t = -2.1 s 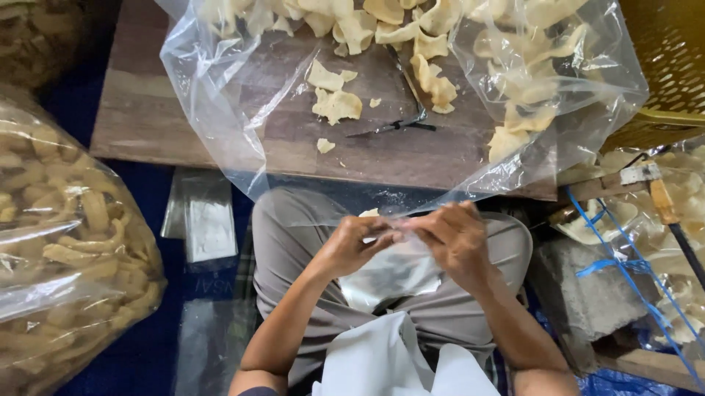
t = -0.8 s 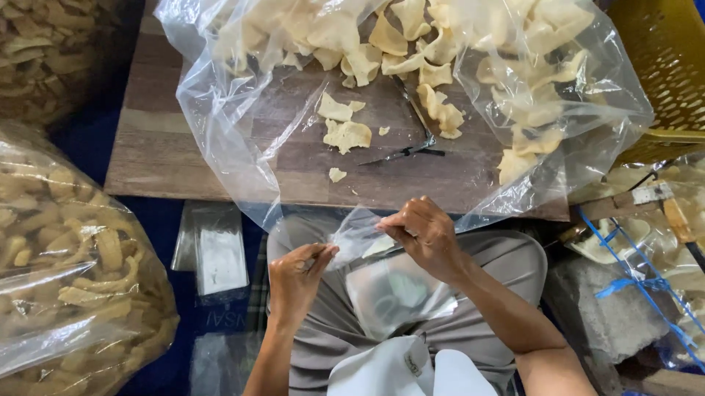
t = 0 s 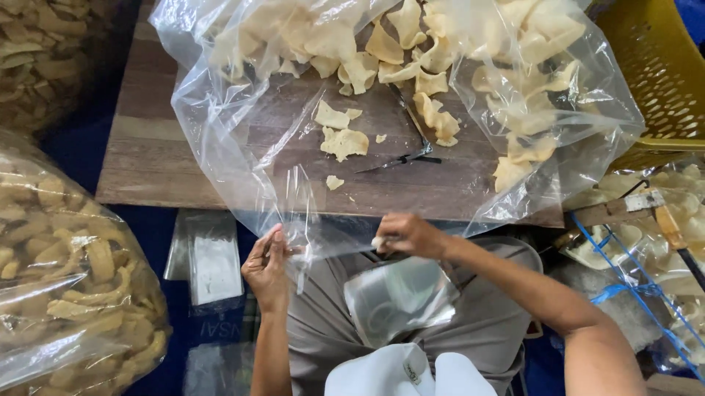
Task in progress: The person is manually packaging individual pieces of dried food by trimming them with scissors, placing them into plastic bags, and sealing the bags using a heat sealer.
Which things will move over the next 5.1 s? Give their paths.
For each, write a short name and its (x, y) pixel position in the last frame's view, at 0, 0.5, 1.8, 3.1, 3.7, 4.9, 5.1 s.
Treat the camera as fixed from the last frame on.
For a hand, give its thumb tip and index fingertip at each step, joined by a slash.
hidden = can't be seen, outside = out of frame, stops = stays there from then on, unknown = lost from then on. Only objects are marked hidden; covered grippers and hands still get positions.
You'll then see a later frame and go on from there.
metal tongs with black handle: (415, 147) (398, 132) (409, 71) (523, 194) (487, 241) (352, 101) (344, 98)
small clear plastic bag: (300, 225) (306, 243) (318, 242) (430, 217) (421, 254) (318, 226) (329, 217)
large pale wavy cracker: hidden hidden hidden (445, 206) (423, 250) (320, 224) (319, 210)
left hand: (277, 235)/(279, 228) (280, 238)/(287, 225) (292, 239)/(308, 227) (383, 221)/(398, 203) (410, 241)/(419, 250) (311, 219)/(307, 196) (308, 225)/(303, 199)
right hand: (378, 248)/(381, 243) (383, 159)/(397, 135) (414, 91)/(425, 71) (540, 202)/(526, 183) (500, 240)/(488, 214) (365, 112)/(368, 92) (362, 112)/(365, 93)

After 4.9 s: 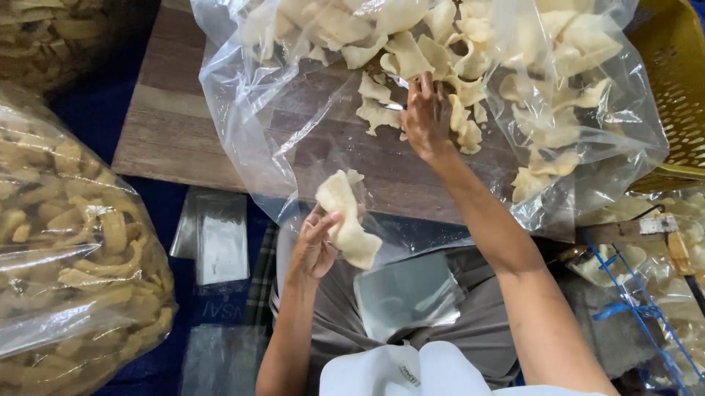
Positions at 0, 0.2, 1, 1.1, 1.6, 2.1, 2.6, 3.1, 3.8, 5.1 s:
metal tongs with black handle: (403, 97) (394, 93) (458, 102) (453, 97) (439, 106) (413, 106) (401, 110) (389, 112) (465, 83) (530, 182)
small clear plastic bag: (345, 220) (355, 212) (365, 179) (363, 184) (343, 197) (341, 201) (338, 204) (330, 206) (368, 175) (434, 189)
large pale wavy cracker: (347, 219) (346, 203) (365, 182) (364, 188) (346, 200) (343, 205) (339, 208) (328, 211) (365, 180) (422, 195)
left hand: (339, 212)/(336, 188) (334, 218)/(330, 191) (366, 214)/(350, 180) (367, 219)/(346, 182) (346, 223)/(329, 192) (344, 227)/(326, 196) (341, 230)/(323, 198) (329, 232)/(314, 202) (363, 212)/(352, 176) (406, 216)/(416, 180)
right hand: (404, 109)/(412, 89) (400, 109)/(407, 90) (469, 121)/(478, 102) (460, 114)/(472, 99) (451, 121)/(455, 113) (418, 121)/(430, 113) (418, 119)/(426, 115) (398, 131)/(401, 103) (471, 107)/(482, 81) (546, 183)/(538, 162)

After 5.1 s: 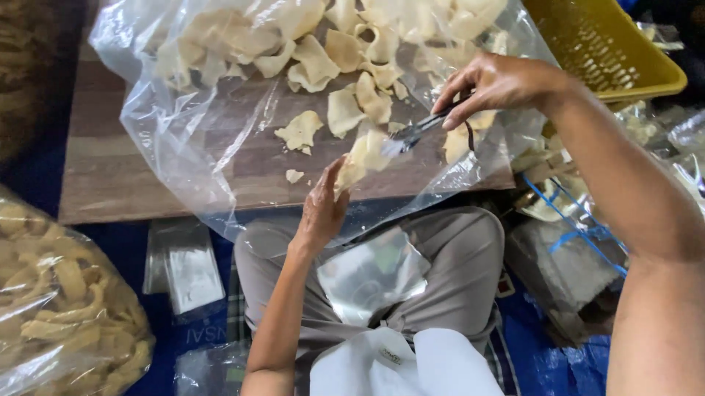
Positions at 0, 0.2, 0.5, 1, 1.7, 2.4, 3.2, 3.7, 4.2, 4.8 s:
metal tongs with black handle: (422, 128) (440, 118) (431, 140) (409, 160) stops
small clear plastic bag: (361, 163) (372, 166) (363, 161) (382, 171) (504, 233) (607, 281) (586, 278) (587, 279) (589, 293) (529, 220)
large pale wavy cracker: (352, 172) (369, 170) (364, 170) (381, 179) (498, 241) (606, 279) (582, 277) (583, 277) (578, 291) (524, 225)
left hand: (344, 195)/(342, 159) (362, 194)/(352, 162) (362, 196)/(345, 164) (363, 182)/(359, 160) (478, 187)/(486, 197) (599, 242)/(607, 238) (594, 228)/(570, 218) (601, 231)/(577, 219) (608, 263)/(603, 257) (533, 180)/(527, 183)
right hand: (446, 128)/(437, 113) (464, 122)/(450, 98) (420, 167)/(427, 134) (413, 136)/(421, 120) (567, 232)/(557, 233) (646, 303)/(653, 302) (648, 293)/(646, 298) (650, 296)/(646, 300) (652, 291)/(646, 289) (537, 229)/(535, 233)

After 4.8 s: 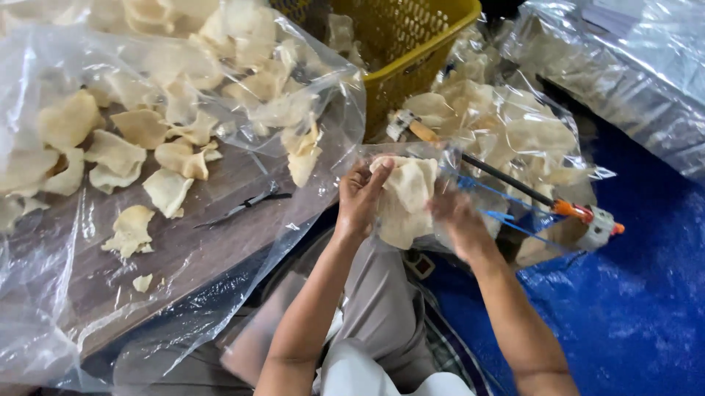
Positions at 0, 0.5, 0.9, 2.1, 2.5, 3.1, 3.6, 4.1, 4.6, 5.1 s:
metal tongs with black handle: (257, 196) (257, 196) (257, 196) (257, 196) (257, 196) (257, 196) (257, 196) (256, 160) (154, 52) (160, 69)
small clear plastic bag: (408, 194) (381, 20) hidden hidden hidden hidden hidden hidden hidden hidden
small clear plastic bag: hidden hidden hidden (298, 277) (278, 271) (242, 281) (251, 282) (177, 281) (205, 274) (193, 277)
large pale wavy cracker: (405, 201) (371, 18) hidden hidden hidden hidden hidden hidden hidden hidden
left hand: (386, 162)/(387, 164) (315, 169)/(321, 149) (264, 189)/(276, 176) (301, 263)/(293, 277) (269, 276)/(272, 271) (222, 293)/(224, 303) (236, 305)/(237, 298) (179, 306)/(173, 294) (187, 289)/(195, 275) (171, 306)/(190, 282)
right hand: (420, 197)/(425, 197) (420, 18)/(424, 25) (314, 259)/(319, 247) (293, 272)/(299, 271) (282, 259)/(288, 257) (247, 257)/(261, 255) (259, 266)/(275, 263) (253, 184)/(270, 174) (174, 72)/(173, 37) (171, 70)/(162, 57)

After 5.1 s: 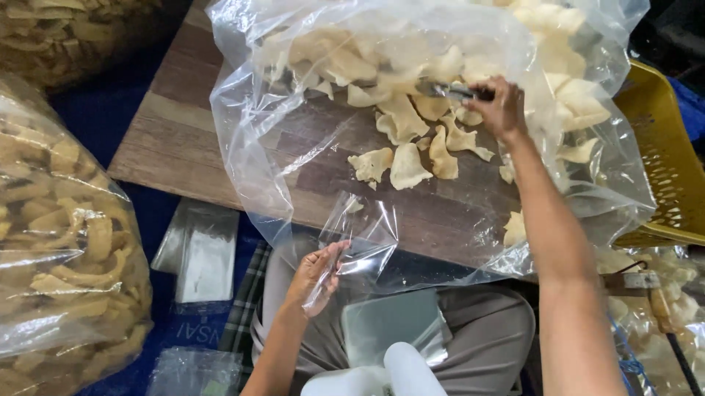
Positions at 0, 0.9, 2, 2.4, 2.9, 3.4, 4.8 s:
metal tongs with black handle: (457, 91) (546, 289) (515, 318) (500, 319) (499, 343) (475, 356) (402, 313)
small clear plastic bag: (355, 244) (360, 299) (399, 311) (423, 343) (450, 341) (439, 339) (402, 295)
large pale round cracker: hidden (457, 275) (416, 319) (430, 346) (457, 333) (447, 330) (392, 282)
left hand: (329, 251)/(345, 243) (371, 277)/(353, 294) (388, 306)/(394, 280) (407, 322)/(413, 311) (427, 319)/(454, 298) (427, 313)/(449, 295) (424, 312)/(392, 275)
right hand: (462, 98)/(468, 86) (586, 302)/(591, 286) (538, 334)/(533, 307) (516, 332)/(507, 309) (507, 362)/(502, 327) (488, 360)/(482, 336) (422, 327)/(424, 306)

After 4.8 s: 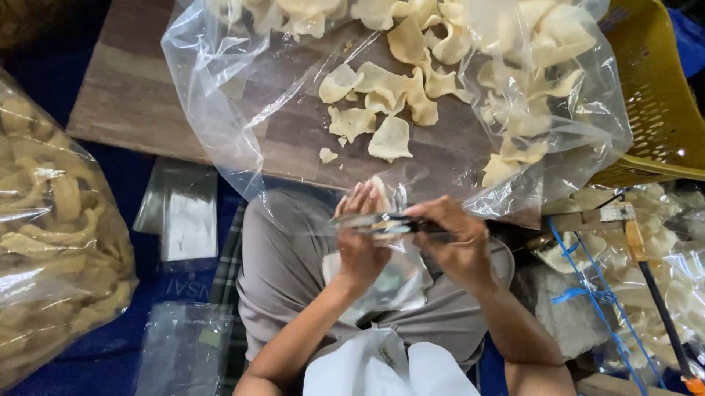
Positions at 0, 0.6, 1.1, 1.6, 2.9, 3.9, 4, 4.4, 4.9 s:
metal tongs with black handle: (388, 224) (373, 126) (456, 107) (471, 188) (440, 179) stops
small clear plastic bag: (388, 209) (315, 225) (340, 193) (405, 204) (401, 261) (479, 298) (487, 309) (544, 341) (612, 361)
large pale round cracker: (378, 198) (325, 222) (338, 195) (391, 213) (400, 266) (475, 303) (481, 315) (541, 349) (606, 361)
small curled cracker: (351, 122) (351, 122) (388, 104) (428, 198) hidden hidden hidden hidden hidden
left hand: (409, 225)/(377, 190) (318, 228)/(302, 187) (343, 212)/(331, 159) (380, 234)/(390, 180) (402, 228)/(410, 216) (450, 253)/(469, 246) (458, 254)/(478, 255) (520, 275)/(526, 262) (595, 317)/(619, 319)
right hand: (408, 236)/(409, 216) (387, 143)/(383, 124) (479, 122)/(481, 103) (500, 193)/(482, 172) (422, 273)/(423, 245) (539, 302)/(523, 300) (549, 313)/(534, 315) (611, 364)/(617, 362) outside

